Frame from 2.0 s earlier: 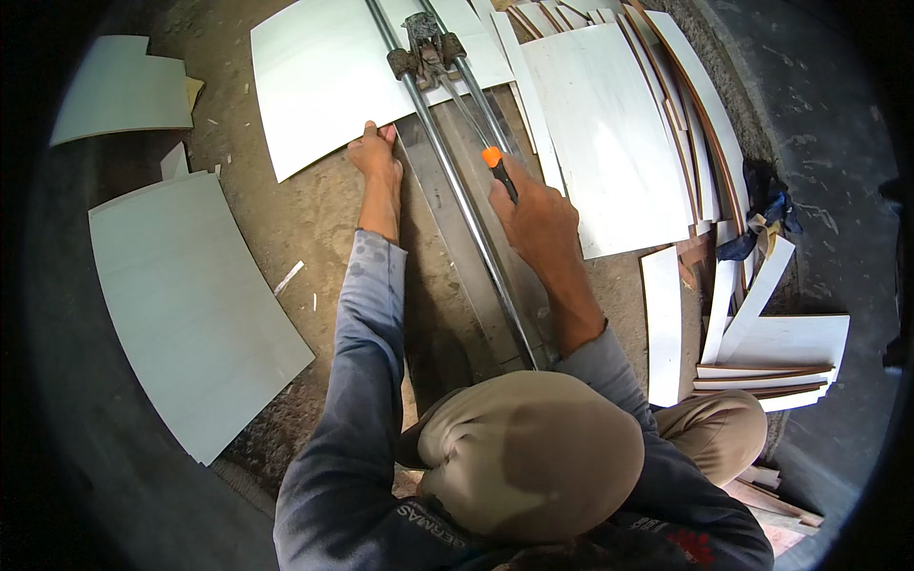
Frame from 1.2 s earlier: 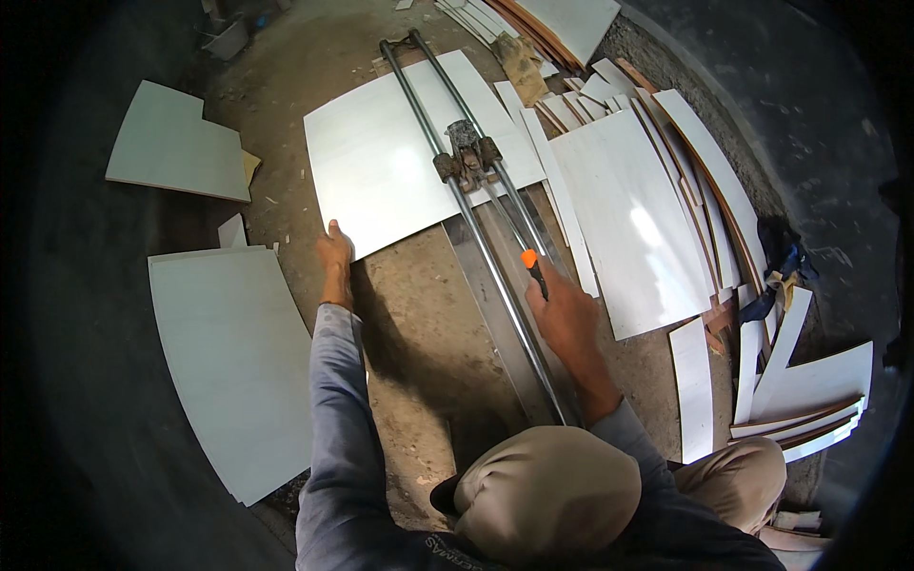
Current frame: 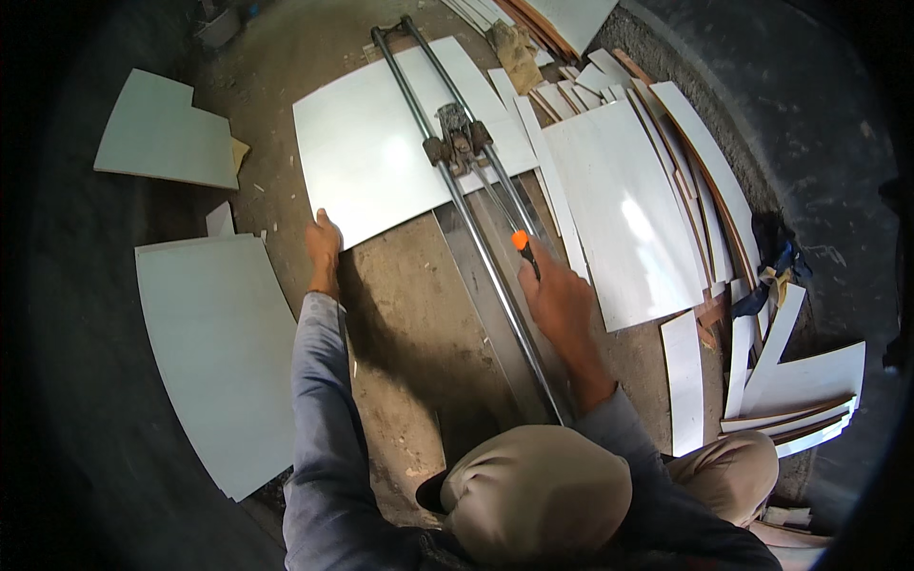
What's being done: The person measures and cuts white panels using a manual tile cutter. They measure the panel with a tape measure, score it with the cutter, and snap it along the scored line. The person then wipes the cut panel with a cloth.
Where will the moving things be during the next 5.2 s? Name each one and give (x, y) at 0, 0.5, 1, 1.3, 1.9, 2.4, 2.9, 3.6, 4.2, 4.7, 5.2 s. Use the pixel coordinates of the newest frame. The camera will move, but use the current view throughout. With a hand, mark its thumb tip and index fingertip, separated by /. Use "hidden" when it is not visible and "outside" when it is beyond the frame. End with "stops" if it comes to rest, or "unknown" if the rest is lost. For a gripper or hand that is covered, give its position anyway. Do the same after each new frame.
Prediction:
tile cutter's sliding orange and black handle: (526, 251) (527, 250) (527, 249) (527, 250) (523, 253) (521, 239) (459, 124) (425, 64) (424, 63) (433, 78) (479, 158)
left hand: (322, 208)/(320, 222) (321, 207)/(318, 223) (319, 206)/(321, 222) (321, 208)/(317, 221) (321, 207)/(316, 220) (355, 202)/(339, 188) (475, 213)/(453, 194) (478, 216)/(455, 196) (478, 216)/(453, 196) stops
right hand: (527, 267)/(536, 240) (526, 266)/(537, 238) (527, 265)/(537, 239) (527, 265)/(537, 239) (525, 269)/(533, 243) (523, 255)/(531, 232) (461, 130)/(464, 113) (426, 69)/(430, 61) (424, 69)/(429, 59) (436, 85)/(439, 76) (482, 169)/(487, 148)

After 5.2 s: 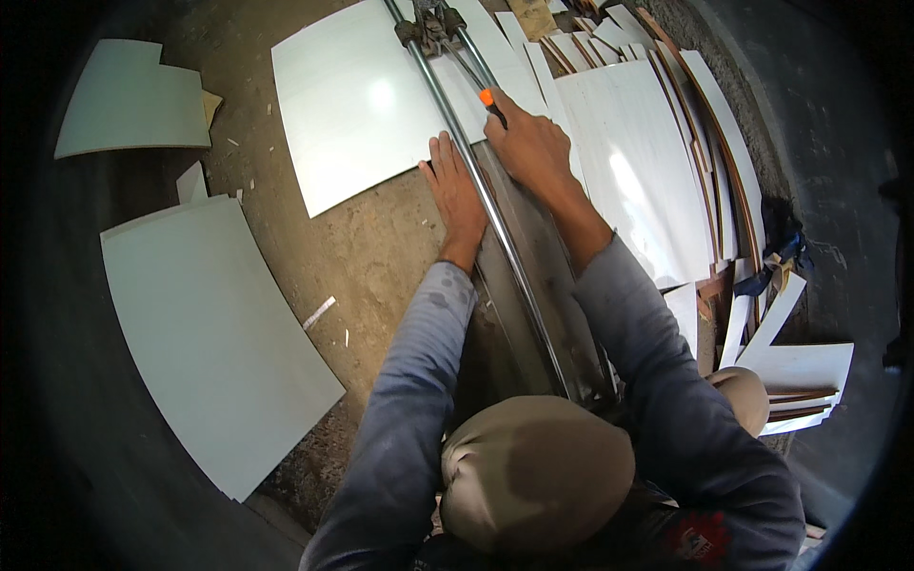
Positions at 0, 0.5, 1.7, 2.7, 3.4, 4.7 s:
tile cutter's sliding orange and black handle: (493, 107) (539, 204) (543, 225) (549, 241) (519, 179) outside
left hand: (475, 165)/(454, 142) (476, 165)/(451, 138) (473, 162)/(448, 134) (467, 162)/(447, 139) (466, 175)/(444, 148) (485, 189)/(472, 139)
right hand: (496, 120)/(501, 96) (540, 218)/(545, 181) (542, 239)/(550, 200) (548, 258)/(557, 219) (517, 202)/(524, 161) outside

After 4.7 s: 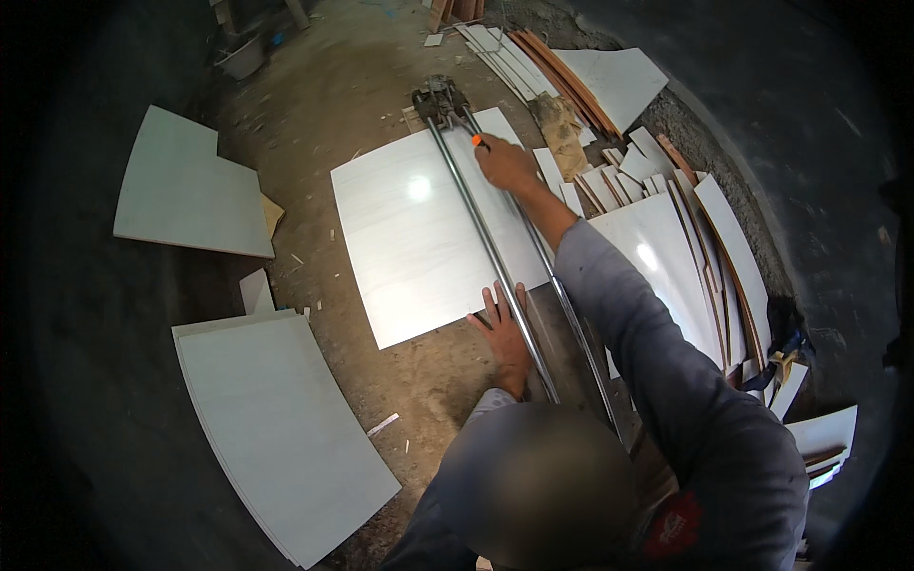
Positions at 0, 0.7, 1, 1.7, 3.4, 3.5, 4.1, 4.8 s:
large white rectangular tile: (418, 234) (422, 234) (423, 236) (421, 231) (426, 234) (426, 234) (419, 237) (414, 264)
left hand: (528, 324)/(518, 284) (525, 323)/(517, 284) (525, 326)/(517, 285) (534, 317)/(517, 282) (509, 318)/(493, 301) (497, 320)/(482, 308) (397, 321)/(398, 319) (387, 335)/(392, 330)
right hand: (480, 146)/(485, 136) (474, 129)/(486, 136) (474, 145)/(488, 154) (474, 149)/(489, 157) (527, 331)/(540, 316) (526, 342)/(540, 329) (521, 345)/(534, 341) (478, 295)/(465, 290)

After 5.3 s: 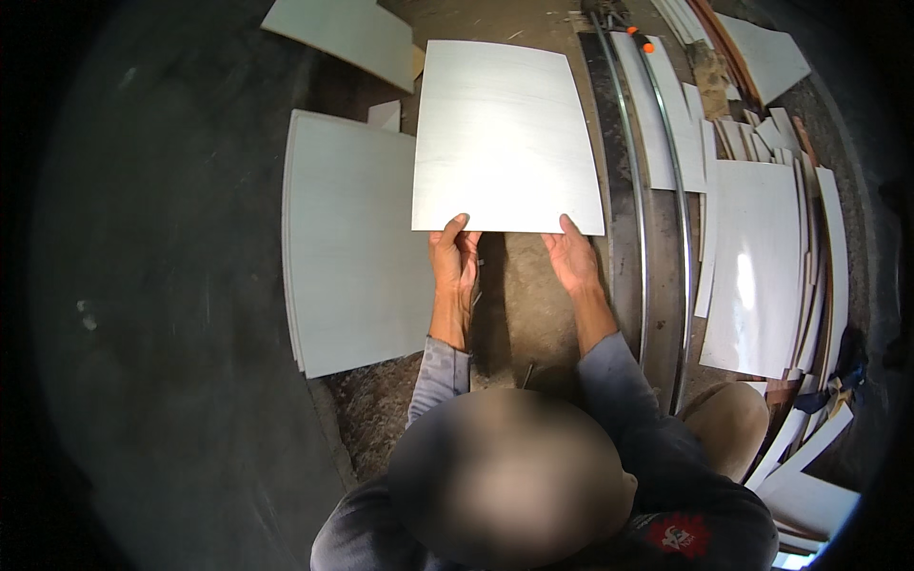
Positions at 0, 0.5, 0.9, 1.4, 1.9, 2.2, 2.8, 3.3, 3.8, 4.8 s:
large white rectangular tile: (503, 140) (387, 217) (376, 229) (378, 232) (380, 237) (367, 236) stops
left hand: (462, 216)/(455, 203) (362, 316)/(351, 302) (358, 332)/(349, 320) (364, 335)/(357, 325) (366, 346)/(368, 343) (347, 350)/(351, 354) (408, 362)/(418, 372) (583, 326)/(577, 312) (707, 303)/(695, 279) (685, 340)/(684, 324)
right hand: (563, 215)/(555, 202) (460, 294)/(449, 292) (436, 315)/(424, 313) (432, 318)/(419, 319) (430, 317)/(411, 334) (426, 317)/(407, 335) (427, 321)/(427, 349) (631, 133)/(636, 145) (737, 269)/(739, 274) (769, 299)/(765, 308)

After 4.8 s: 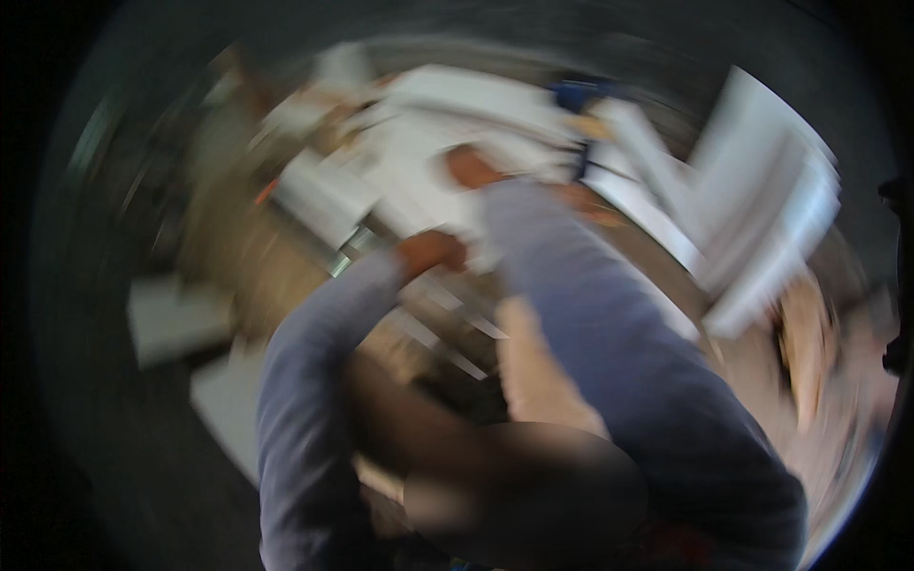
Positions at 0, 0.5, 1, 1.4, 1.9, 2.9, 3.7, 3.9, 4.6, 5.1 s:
white tile with notched corner: (177, 320) (177, 320) (177, 320) (162, 302) (174, 303) (169, 302) (173, 305) (171, 302) (167, 289) (172, 286)
left hand: (450, 266)/(444, 259) (427, 240)/(420, 237) (322, 253)/(326, 259) (168, 316)/(170, 326) (154, 333)/(160, 341) (156, 332)/(161, 338) (155, 337)/(161, 341) (155, 337)/(160, 340) (142, 313)/(147, 320) (147, 296)/(149, 307)
right hand: (425, 182)/(444, 186) (428, 191)/(438, 192) (328, 245)/(331, 236) (347, 280)/(340, 268) (341, 274)/(341, 273) (339, 277)/(346, 274) (336, 277)/(341, 273) stops

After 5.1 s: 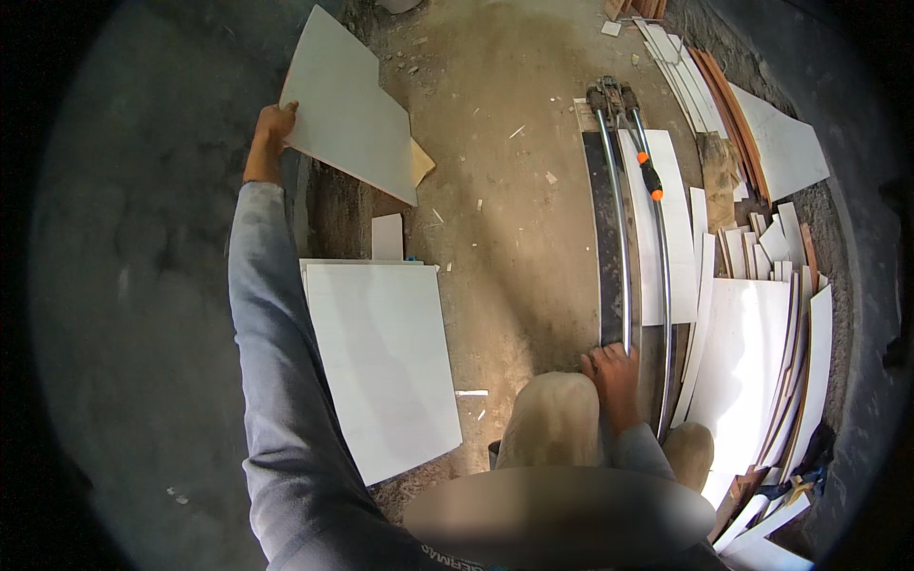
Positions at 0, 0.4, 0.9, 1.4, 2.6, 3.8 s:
white tile with notched corner: (348, 113) (335, 122) (337, 161) (368, 196) outside (626, 425)
left hand: (298, 100)/(289, 111) (291, 154)/(288, 160) (356, 269)/(353, 256) (426, 320)/(406, 302) outside (542, 350)/(545, 340)
right hand: (588, 359)/(597, 358) (589, 356)/(599, 353) (587, 353)/(597, 351) (383, 245)/(426, 189) unknown

